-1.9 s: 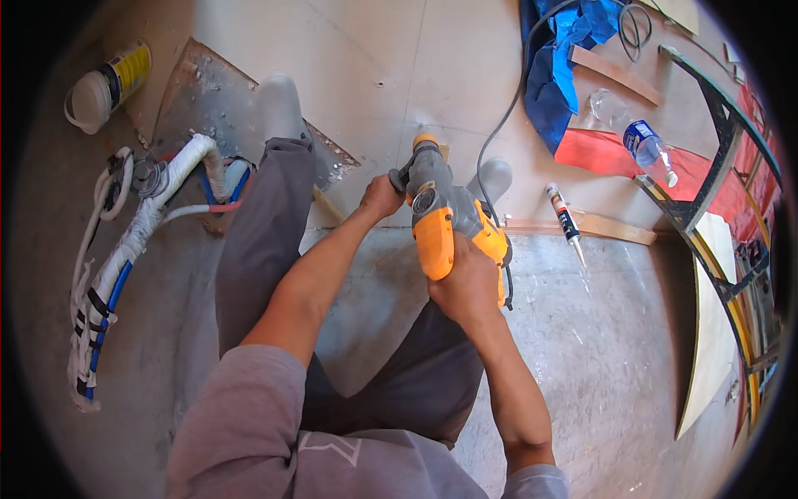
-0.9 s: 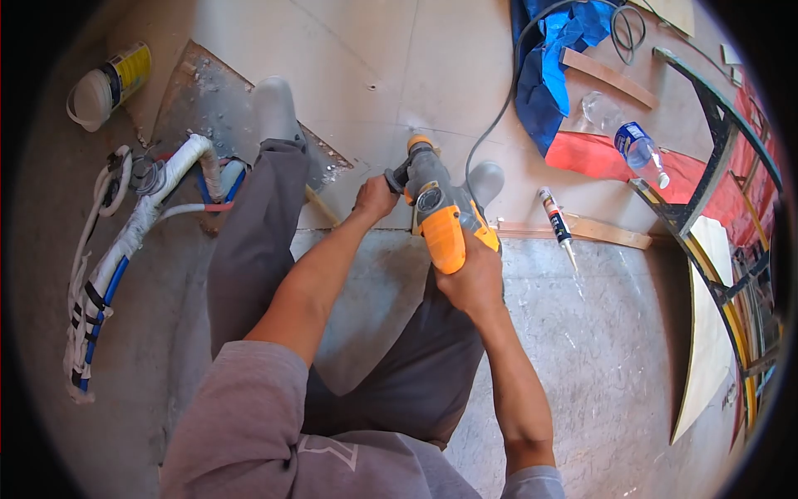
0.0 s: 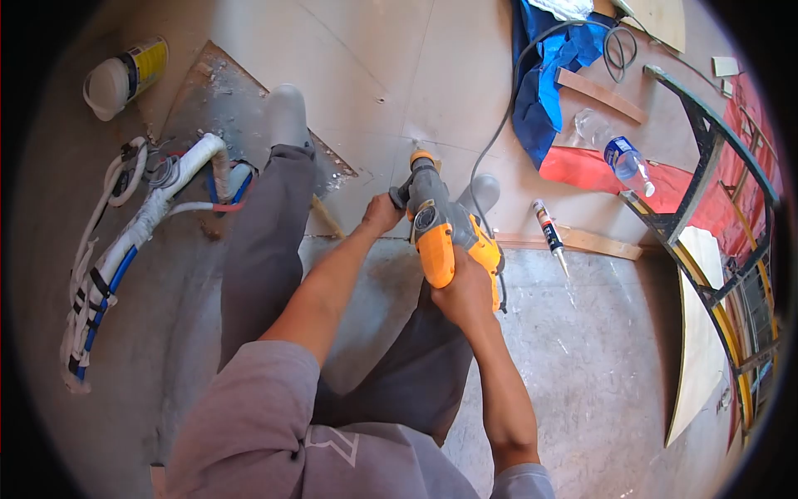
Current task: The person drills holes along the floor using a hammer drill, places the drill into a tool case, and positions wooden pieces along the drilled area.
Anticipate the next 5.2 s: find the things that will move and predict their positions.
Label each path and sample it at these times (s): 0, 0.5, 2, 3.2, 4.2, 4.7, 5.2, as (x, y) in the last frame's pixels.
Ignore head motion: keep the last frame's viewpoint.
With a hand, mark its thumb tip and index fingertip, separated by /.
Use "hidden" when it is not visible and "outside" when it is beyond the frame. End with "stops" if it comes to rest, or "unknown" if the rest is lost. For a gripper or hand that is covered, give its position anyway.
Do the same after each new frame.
orange and gray hammer drill: (439, 222) (405, 284) (362, 112) (353, 112) (348, 72) (329, 63) (329, 57)
left hand: (403, 207)/(396, 202) (372, 243)/(363, 235) (327, 128)/(339, 122) (322, 130)/(339, 132) (333, 112)/(334, 113) (330, 98)/(325, 98) (325, 94)/(319, 97)
right hand: (437, 273)/(445, 256) (410, 416)/(405, 370) (280, 146)/(281, 112) (262, 131)/(277, 94) (252, 57)/(250, 47) (259, 75)/(263, 52) (265, 59)/(271, 34)

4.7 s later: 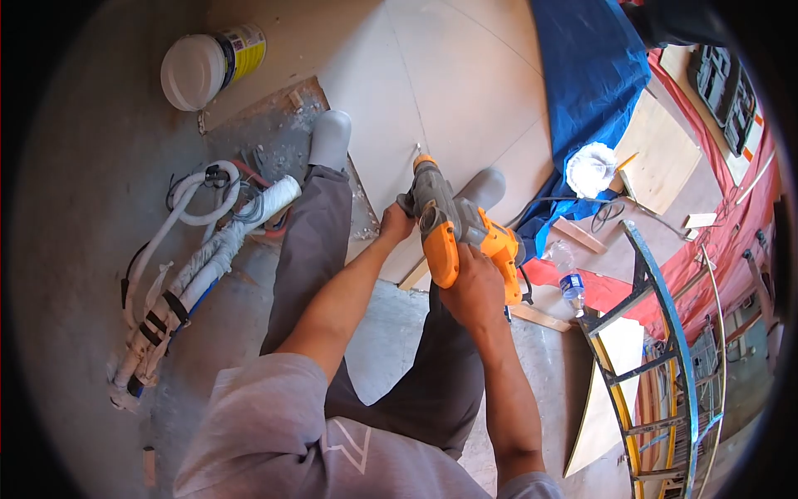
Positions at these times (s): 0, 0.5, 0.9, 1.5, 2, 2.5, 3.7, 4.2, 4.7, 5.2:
orange and gray hammer drill: (449, 225) (453, 224) (448, 227) (445, 292) (484, 390) (523, 406) (495, 412) (494, 424) (507, 419) (511, 489)
left hand: (418, 213)/(411, 207) (416, 210)/(408, 205) (414, 210)/(406, 207) (407, 268)/(401, 251) (262, 227)/(257, 207) (268, 290)/(264, 271) (385, 340)/(394, 319) (403, 328)/(406, 308) (287, 336)/(289, 308) unknown
right hand: (448, 273)/(455, 261) (457, 270)/(466, 257) (449, 279)/(456, 265) (443, 374)/(451, 357) (477, 432)/(489, 419) (506, 440)/(515, 431) (481, 442)/(493, 430) (478, 446)/(489, 431) (487, 447)/(501, 433) outside/(505, 494)

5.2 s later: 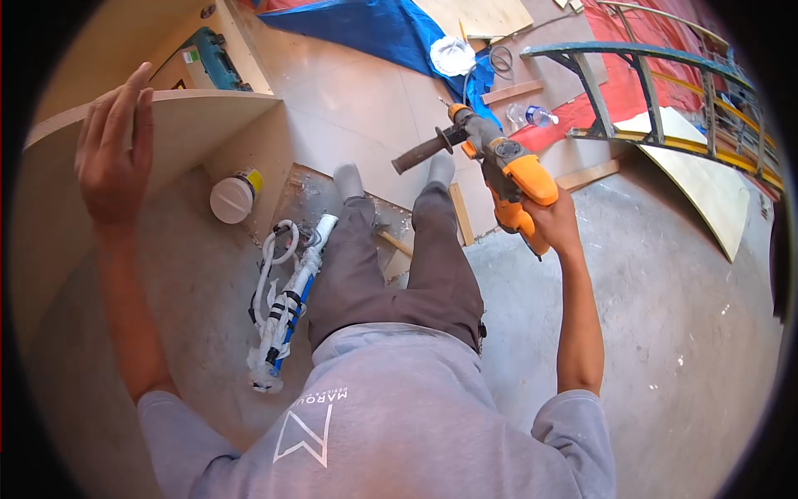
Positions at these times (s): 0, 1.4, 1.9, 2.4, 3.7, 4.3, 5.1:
orange and gray hammer drill: (504, 162) (486, 179) (453, 181) (443, 158) (444, 160) (441, 156) (441, 150)
left hand: (144, 91)/(150, 60) (117, 59)/(112, 39) (320, 142)/(310, 113) (355, 226)/(343, 209) (426, 181)/(394, 177) (443, 191)/(431, 195) (454, 178)/(445, 182)
right hand: (524, 200)/(526, 179) (498, 219)/(500, 201) (470, 220)/(470, 195) (467, 191)/(468, 171) (506, 191)/(490, 168) (477, 169)/(465, 158) (451, 156)/(440, 149)

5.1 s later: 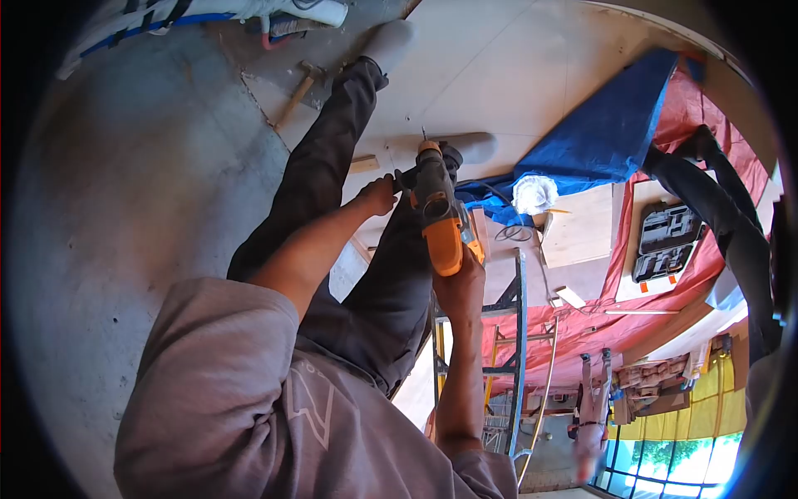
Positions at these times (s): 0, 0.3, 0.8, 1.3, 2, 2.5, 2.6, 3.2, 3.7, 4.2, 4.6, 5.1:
orange and gray hammer drill: (439, 210) (438, 197) (444, 162) (446, 153) (445, 137) (448, 137) (450, 137) (448, 137) (443, 135) (441, 128) (445, 129) (438, 125)
left hand: (394, 200)/(388, 185) (393, 187)/(389, 174) (403, 150)/(401, 138) (403, 143)/(403, 131) (415, 137)/(407, 126) (412, 137)/(409, 132) (412, 137)/(409, 133) (414, 138)/(409, 133) (412, 138)/(407, 133) (412, 132)/(406, 128) (413, 134)/(408, 132) (408, 129)/(403, 125)
right hand: (440, 262)/(451, 244) (437, 243)/(448, 225) (434, 196)/(447, 181) (432, 190)/(446, 173) (435, 175)/(446, 155) (440, 174)/(449, 155) (442, 174)/(452, 155) (441, 175)/(448, 158) (433, 169)/(439, 155) (428, 158)/(436, 142) (434, 159)/(442, 144) (422, 148)/(432, 135)

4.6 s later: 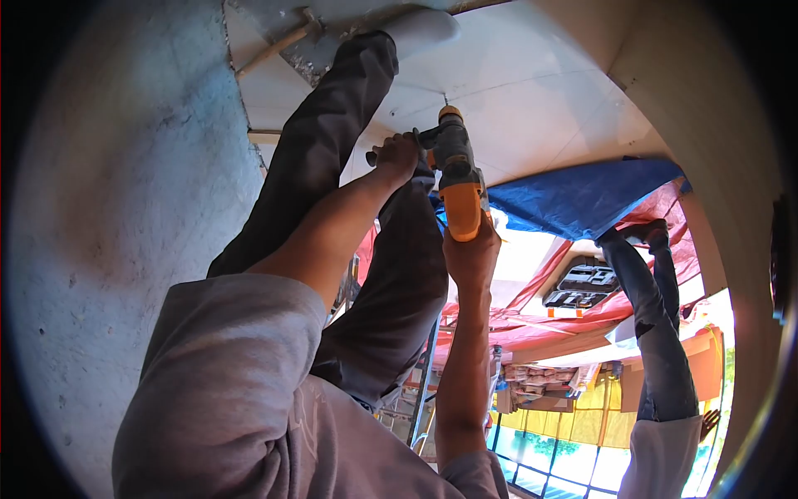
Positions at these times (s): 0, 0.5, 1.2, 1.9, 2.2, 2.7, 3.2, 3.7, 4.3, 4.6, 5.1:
orange and gray hammer drill: (458, 172) (451, 164) (448, 168) (452, 168) (452, 163) (454, 170) (452, 169) (451, 167) (449, 166) (456, 184) (518, 229)
left hand: (410, 149)/(404, 142) (406, 140)/(401, 132) (400, 136)/(400, 124) (406, 134)/(403, 124) (403, 133)/(400, 123) (402, 139)/(402, 128) (408, 139)/(403, 126) (405, 139)/(402, 126) (402, 135)/(400, 125) (401, 149)/(401, 137) (462, 176)/(466, 159)
right hand: (453, 222)/(465, 209) (446, 208)/(460, 196) (443, 208)/(458, 201) (452, 208)/(465, 198) (451, 200)/(465, 189) (456, 212)/(470, 205) (454, 210)/(467, 200) (451, 207)/(464, 196) (449, 206)/(461, 194) (451, 236)/(468, 220) (509, 309)/(530, 288)

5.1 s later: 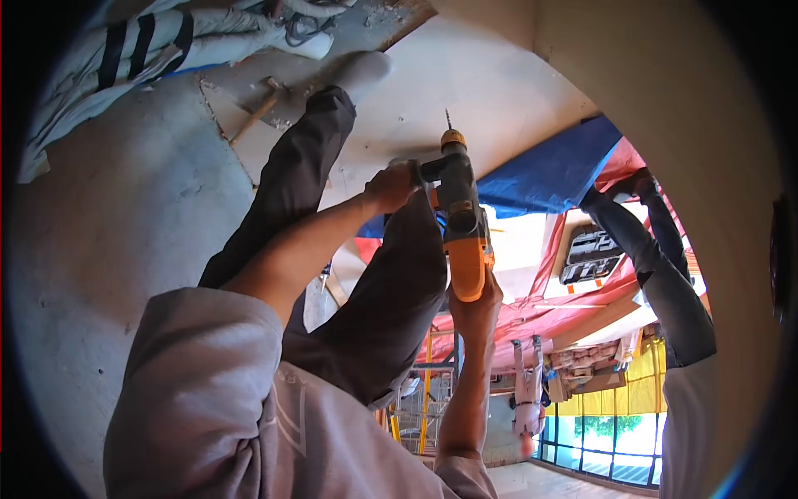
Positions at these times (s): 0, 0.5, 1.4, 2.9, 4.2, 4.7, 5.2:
orange and gray hammer drill: (461, 217) (455, 172) (459, 162) (456, 149) (456, 145) (455, 149) (455, 141)
left hand: (415, 187)/(416, 174) (409, 160)/(408, 143) (413, 149)/(410, 138) (412, 142)/(408, 132) (410, 145)/(408, 132) stops
right hand: (456, 280)/(469, 261) (454, 219)/(465, 200) (458, 206)/(467, 189) (453, 177)/(464, 165) (457, 171)/(466, 164) (455, 180)/(464, 165) (453, 163)/(465, 159)

